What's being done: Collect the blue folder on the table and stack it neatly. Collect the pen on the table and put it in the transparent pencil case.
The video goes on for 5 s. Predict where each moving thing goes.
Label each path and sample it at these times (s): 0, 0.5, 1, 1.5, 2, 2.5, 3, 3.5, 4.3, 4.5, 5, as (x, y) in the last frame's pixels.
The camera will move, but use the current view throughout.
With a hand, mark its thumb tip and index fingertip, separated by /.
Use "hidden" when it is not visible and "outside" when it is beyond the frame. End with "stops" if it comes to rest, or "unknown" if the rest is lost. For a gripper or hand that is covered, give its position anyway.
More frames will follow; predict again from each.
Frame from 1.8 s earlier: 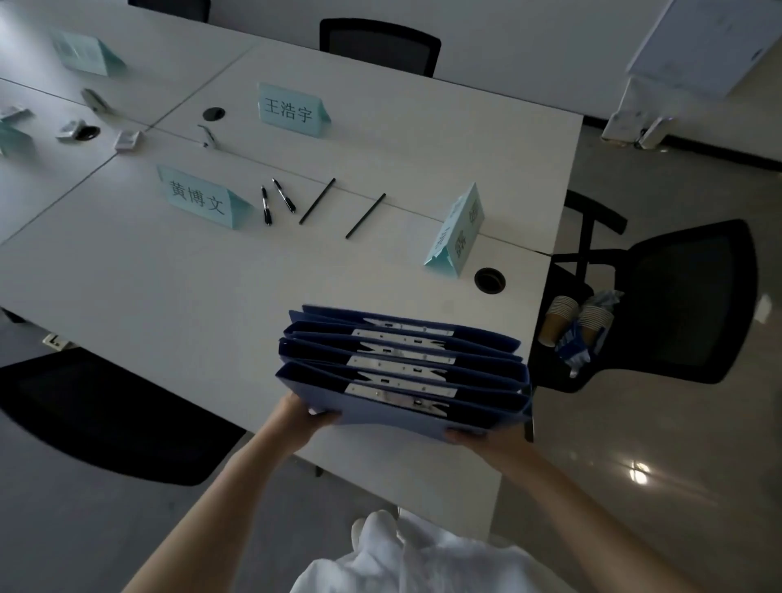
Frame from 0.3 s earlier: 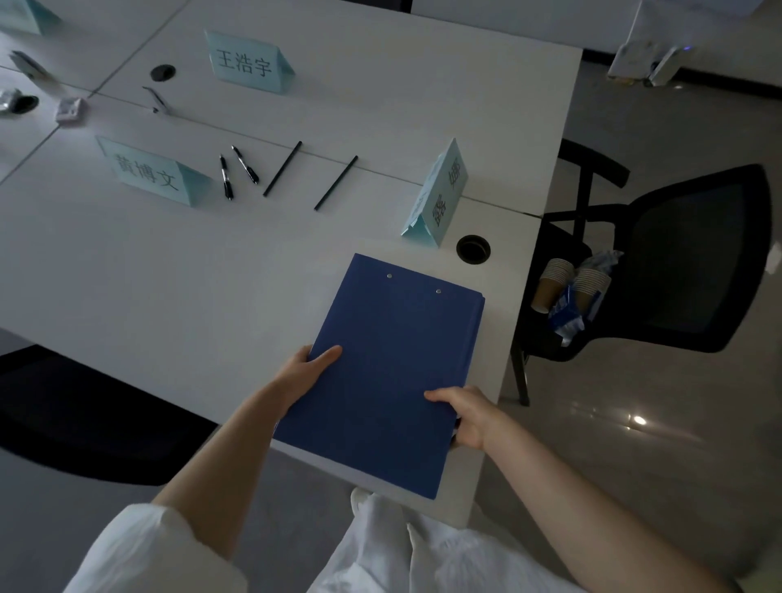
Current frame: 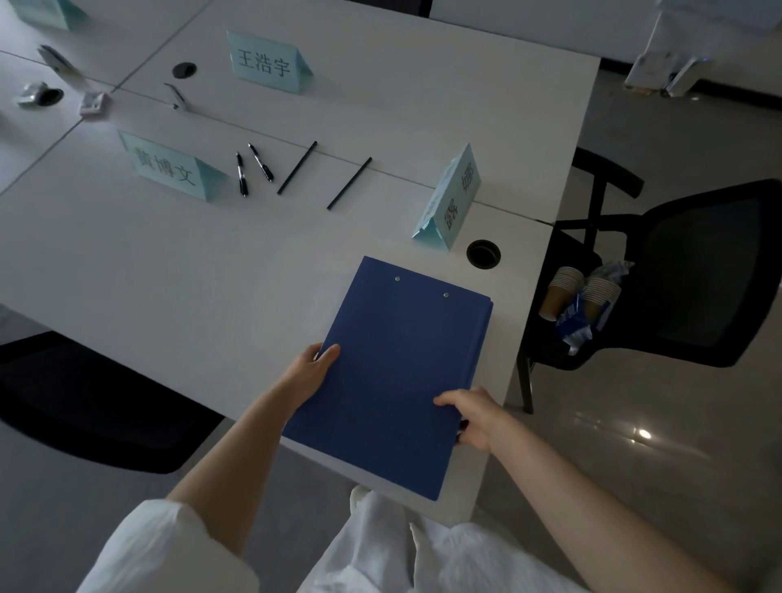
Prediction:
stack of blue folders: (393, 377) (431, 375) (431, 375) (431, 375) (431, 375) (431, 375) (431, 375) (431, 375) (431, 375) (431, 375) hidden
dark pencil: (297, 168) (297, 168) (297, 168) (297, 168) (303, 153) (271, 162) (240, 162) (237, 178) outside outside outside
dark pencil: (349, 183) (349, 183) (349, 183) (349, 183) (351, 187) (316, 168) (266, 150) (273, 163) outside outside outside
black click pen: (242, 174) (242, 174) (242, 174) (242, 174) (242, 174) (242, 174) (236, 160) (234, 180) outside outside outside
black click pen: (262, 163) (262, 163) (262, 163) (262, 163) (262, 163) (262, 163) (265, 169) (274, 176) (19, 314) outside outside
left hand: (337, 344)/(335, 351) (283, 353)/(290, 350) (208, 310)/(215, 307) (254, 189)/(260, 187) (290, 162)/(292, 157) (270, 153)/(264, 154) (239, 169)/(227, 173) (239, 179)/(239, 191) outside outside outside
right hand: (433, 404)/(435, 392) (445, 390)/(445, 400) (334, 322)/(359, 307) (321, 187)/(319, 191) (349, 174)/(359, 188) (311, 159)/(318, 165) (254, 159)/(271, 163) (265, 177)/(276, 179) outside outside outside

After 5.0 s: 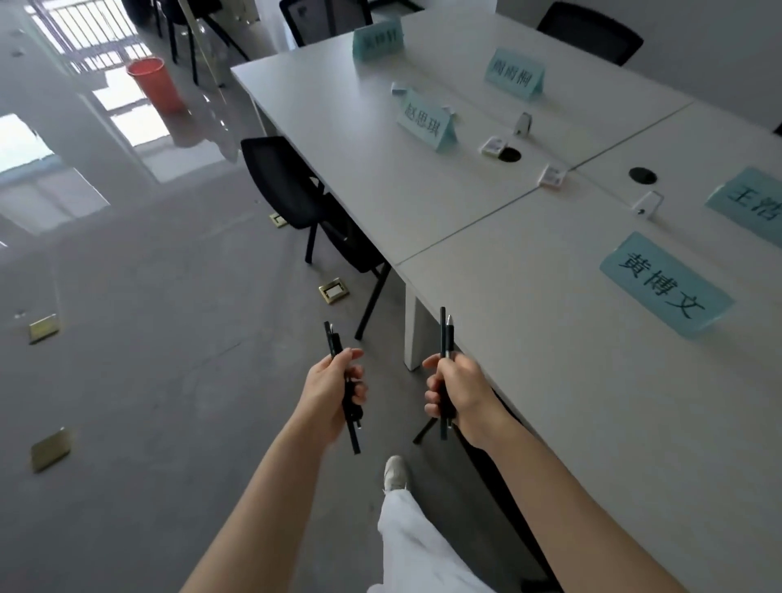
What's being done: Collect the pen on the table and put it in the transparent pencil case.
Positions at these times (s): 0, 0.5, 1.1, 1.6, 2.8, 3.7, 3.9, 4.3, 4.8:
dark pencil: (342, 388) (363, 258) (413, 171) (480, 134) (477, 84) (407, 81) (407, 85) (407, 80) (418, 40)
dark pencil: (444, 373) (444, 248) (490, 189) (557, 174) (518, 118) (436, 101) (437, 105) (452, 94) (468, 56)
black click pen: (348, 383) (367, 256) (416, 174) (477, 136) (473, 84) (407, 81) (407, 84) (406, 78) (416, 43)
black click pen: (451, 367) (451, 255) (498, 196) (562, 172) (516, 124) (435, 113) (436, 119) (452, 106) (470, 69)
pack of yellow sticky notes: (492, 147) (492, 147) (492, 147) (492, 147) (479, 92) (409, 89) (409, 90) (409, 85) (424, 48)
pack of pink sticky notes: (552, 177) (552, 177) (552, 177) (552, 177) (506, 121) (438, 109) (438, 114) (448, 105) (458, 64)
pack of blue sticky notes: (400, 89) (400, 89) (400, 89) (400, 89) (400, 89) (404, 96) (406, 97) (406, 93) (427, 58)
pack of green sticky notes: (443, 112) (443, 112) (443, 112) (443, 112) (443, 112) (436, 116) (436, 120) (444, 110) (454, 69)
left hand: (352, 354)/(364, 357) (377, 236)/(383, 239) (429, 167)/(432, 170) (482, 143)/(477, 145) (483, 87)/(467, 94) (405, 91)/(405, 80) (407, 94)/(406, 80) (409, 86)/(399, 81) (430, 43)/(420, 57)
right hand: (440, 372)/(428, 369) (444, 251)/(437, 245) (489, 191)/(486, 184) (551, 164)/(551, 172) (495, 114)/(514, 129) (447, 108)/(441, 101) (449, 111)/(442, 104) (443, 107)/(457, 99) (447, 55)/(461, 71)

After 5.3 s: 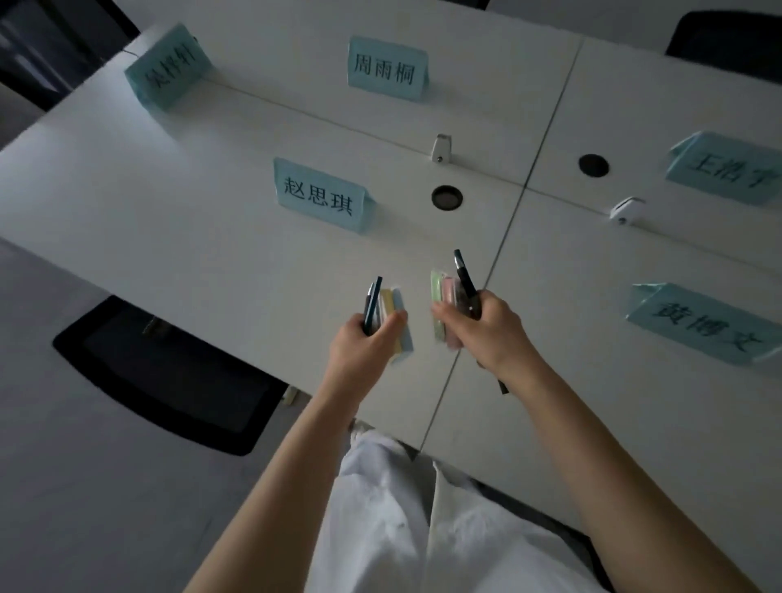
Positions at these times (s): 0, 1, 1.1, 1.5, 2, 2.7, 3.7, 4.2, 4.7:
dark pencil: (370, 312) outside outside outside outside outside outside outside outside
dark pencil: (477, 308) outside outside outside outside outside outside outside outside
black click pen: (367, 313) outside outside outside outside outside outside outside outside
black click pen: (470, 297) outside outside outside outside outside outside outside outside
pack of yellow sticky notes: (389, 318) outside outside outside outside outside outside stops
pack of pink sticky notes: (451, 307) outside outside outside outside outside outside stops
pack of blue sticky notes: (401, 322) outside outside outside outside outside hidden hidden hidden
pack of green sticky notes: (437, 306) outside outside outside outside outside outside stops
left hand: (402, 313)/(393, 331) outside outside outside outside outside outside outside outside
right hand: (433, 300)/(452, 309) outside outside outside outside outside outside outside outside

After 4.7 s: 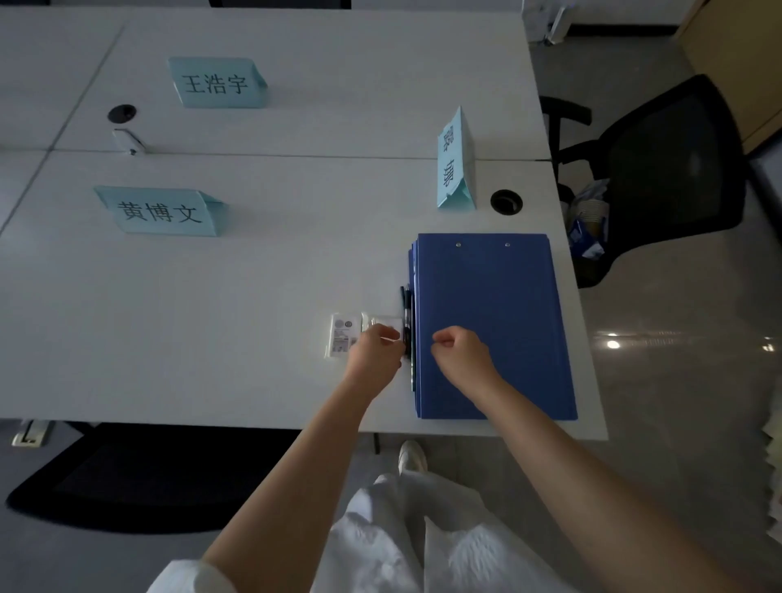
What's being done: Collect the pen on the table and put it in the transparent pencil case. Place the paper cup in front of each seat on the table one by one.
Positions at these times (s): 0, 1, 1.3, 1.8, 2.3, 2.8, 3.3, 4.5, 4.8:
stack of brown paper cups: hidden (555, 228) (555, 228) (555, 228) (555, 228) (554, 226) (555, 208) (729, 180) (702, 173)
brown paper cup: hidden hidden hidden hidden hidden hidden hidden (653, 185) (634, 180)
left hand: (397, 346)/(399, 340) (607, 387)/(598, 375) (645, 335)/(637, 324) (622, 232)/(606, 224) (585, 212)/(572, 219) (558, 238)/(542, 244) (565, 216)/(542, 225) (764, 171)/(728, 137) (733, 171)/(696, 140)
right hand: (438, 343)/(436, 333) (668, 370)/(657, 360) (690, 297)/(677, 293) (646, 182)/(633, 184) (593, 161)/(583, 165) (564, 199)/(572, 196) (570, 180)/(576, 182) (749, 148)/(750, 144) (722, 131)/(717, 135)

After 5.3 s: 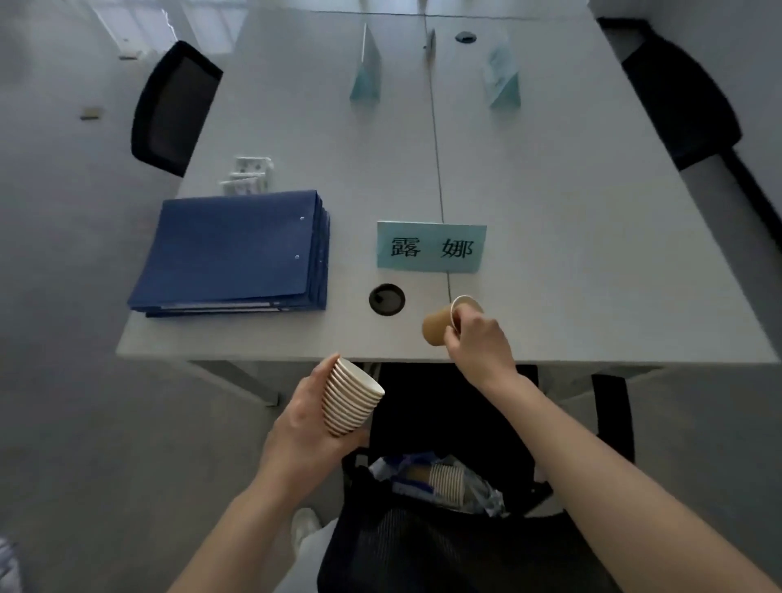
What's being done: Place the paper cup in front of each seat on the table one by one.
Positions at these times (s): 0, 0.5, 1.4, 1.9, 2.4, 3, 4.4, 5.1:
stack of brown paper cups: (346, 400) (296, 419) outside outside outside outside outside outside
brown paper cup: hidden hidden hidden outside outside (64, 77) (250, 85) (250, 85)
left hand: (367, 435)/(336, 354) (317, 448)/(277, 375) outside outside outside outside outside outside
right hand: (452, 326)/(459, 328) (390, 320)/(401, 307) outside outside outside (10, 45)/(15, 36) outside outside

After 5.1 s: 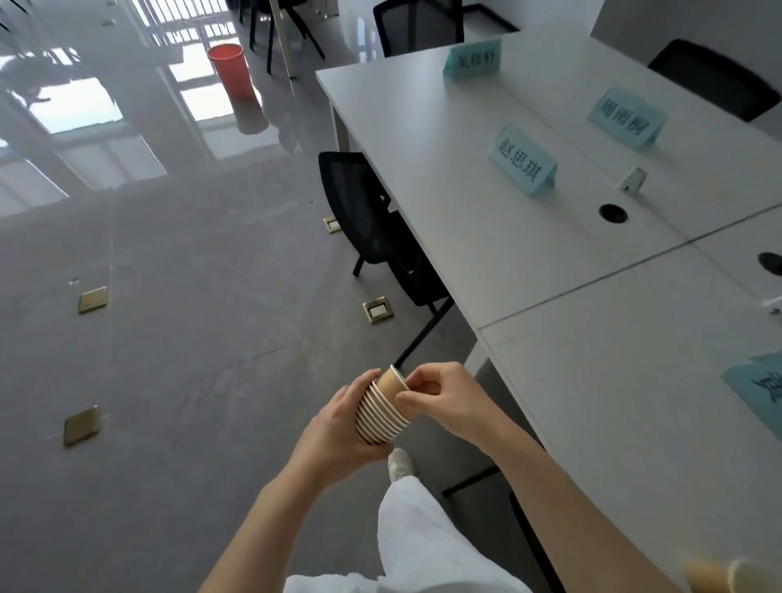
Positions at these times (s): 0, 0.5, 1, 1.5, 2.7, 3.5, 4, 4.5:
stack of brown paper cups: (378, 415) (343, 251) (325, 174) (346, 149) (274, 103) (226, 51) (250, 12) outside
brown paper cup: (392, 386) (406, 203) (424, 188) (441, 161) (377, 91) hidden hidden hidden
brown paper cup: hidden hidden hidden hidden hidden (235, 42) outside outside
left hand: (392, 453)/(383, 369) (362, 269)/(337, 221) (336, 191)/(327, 151) (356, 164)/(349, 129) (281, 119)/(284, 87) (230, 59)/(232, 41) (260, 15)/(250, 1) outside
right hand: (397, 397)/(399, 392) (422, 220)/(420, 215) (435, 199)/(436, 203) (443, 177)/(444, 180) (282, 98)/(277, 96) (235, 41)/(238, 45) outside outside

